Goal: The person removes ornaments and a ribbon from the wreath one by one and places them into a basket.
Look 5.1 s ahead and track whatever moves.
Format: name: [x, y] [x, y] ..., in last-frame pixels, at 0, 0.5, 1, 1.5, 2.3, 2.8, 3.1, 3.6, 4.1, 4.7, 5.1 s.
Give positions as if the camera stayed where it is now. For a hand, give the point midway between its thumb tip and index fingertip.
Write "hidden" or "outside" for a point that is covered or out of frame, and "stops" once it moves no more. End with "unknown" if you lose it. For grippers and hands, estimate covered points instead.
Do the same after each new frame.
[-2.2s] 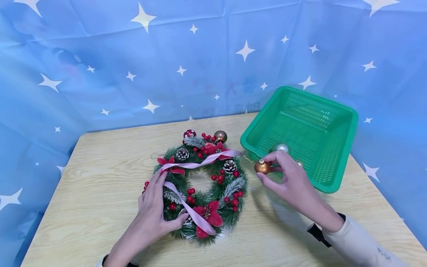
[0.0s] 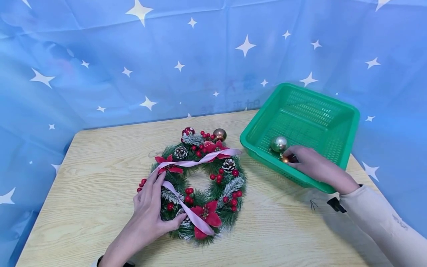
bronze ball ornament: [220, 135] [220, 135] [220, 135] [220, 135] [220, 135] [220, 135] [220, 135] [222, 136] [223, 137] [230, 141] [232, 142]
red polka-dot ball ornament: [188, 133] [188, 133] [188, 133] [188, 133] [188, 133] [188, 133] [188, 133] [192, 132] [192, 132] [201, 132] [203, 133]
right hand: [288, 162] [288, 162] [286, 159] [284, 151] [247, 177] [234, 186] [233, 186] [231, 190] [231, 189] [235, 172] [232, 174]

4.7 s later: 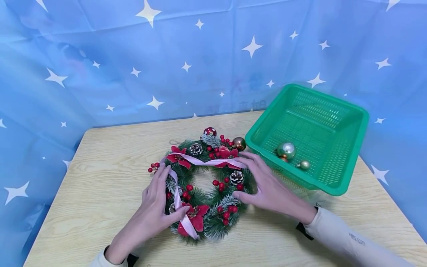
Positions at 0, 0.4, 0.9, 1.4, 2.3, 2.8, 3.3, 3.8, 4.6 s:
bronze ball ornament: [239, 144] [240, 145] [245, 154] [248, 161] [251, 170] [252, 174] [250, 171] [250, 164] [279, 147]
red polka-dot ball ornament: [209, 133] [211, 133] [218, 137] [223, 140] [230, 146] stops
left hand: [185, 186] [182, 184] [180, 186] [180, 185] [179, 183] [177, 180] unknown
right hand: [239, 175] [236, 178] [233, 185] [235, 190] [248, 172] [253, 175] [252, 172] [254, 164] [284, 147]

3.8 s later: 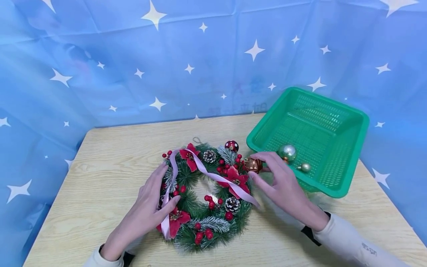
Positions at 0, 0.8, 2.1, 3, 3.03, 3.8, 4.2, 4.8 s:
bronze ball ornament: [252, 165] [282, 148] [297, 158] [296, 165] stops
right hand: [256, 166] [286, 148] [298, 162] [298, 158] [298, 157] [285, 160] [250, 190] [236, 187]

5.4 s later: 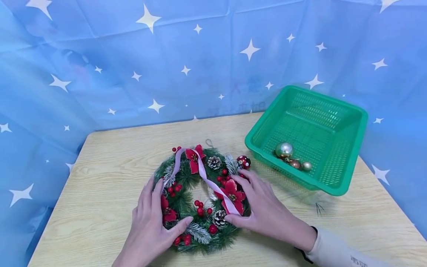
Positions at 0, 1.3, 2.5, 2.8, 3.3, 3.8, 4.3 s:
red polka-dot ball ornament: [244, 162] hidden hidden hidden [257, 196] stops
pale pink ribbon: [192, 150] [206, 152] [209, 152] [216, 152] stops
right hand: [233, 195] [236, 189] [234, 195] [235, 197] [252, 189] [257, 197] [257, 196]

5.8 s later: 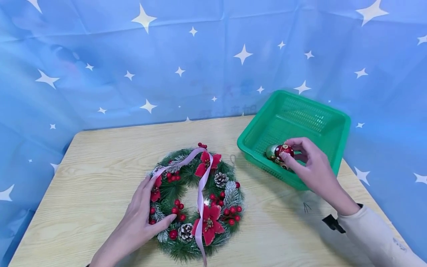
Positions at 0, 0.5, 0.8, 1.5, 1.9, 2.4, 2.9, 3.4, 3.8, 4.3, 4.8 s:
red polka-dot ball ornament: [284, 154] [291, 149] [292, 150] [290, 158] stops
pale pink ribbon: [209, 153] [209, 153] [209, 153] [209, 153] [209, 153] [209, 153] [209, 153] [209, 153] [209, 153] [219, 153] [223, 157]
left hand: [170, 193] [170, 194] [170, 193] [170, 192] [170, 193] [171, 193] [172, 192] [173, 190] [173, 189] [167, 184] [166, 192]
right hand: [288, 150] [294, 146] [292, 148] [289, 157] [288, 155] [293, 142] [285, 153] [253, 180] [235, 190] [231, 195] [229, 200]

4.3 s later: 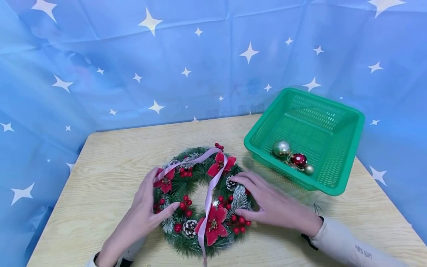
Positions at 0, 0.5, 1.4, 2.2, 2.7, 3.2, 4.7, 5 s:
pale pink ribbon: [223, 154] [227, 157] [236, 165] [240, 169] [241, 173] [242, 177] [248, 189] [255, 180]
left hand: [174, 184] [173, 191] [179, 188] [173, 189] [176, 193] stops
right hand: [237, 194] [236, 200] [244, 185] [241, 186] [240, 192] [243, 194] [253, 188] [262, 180]

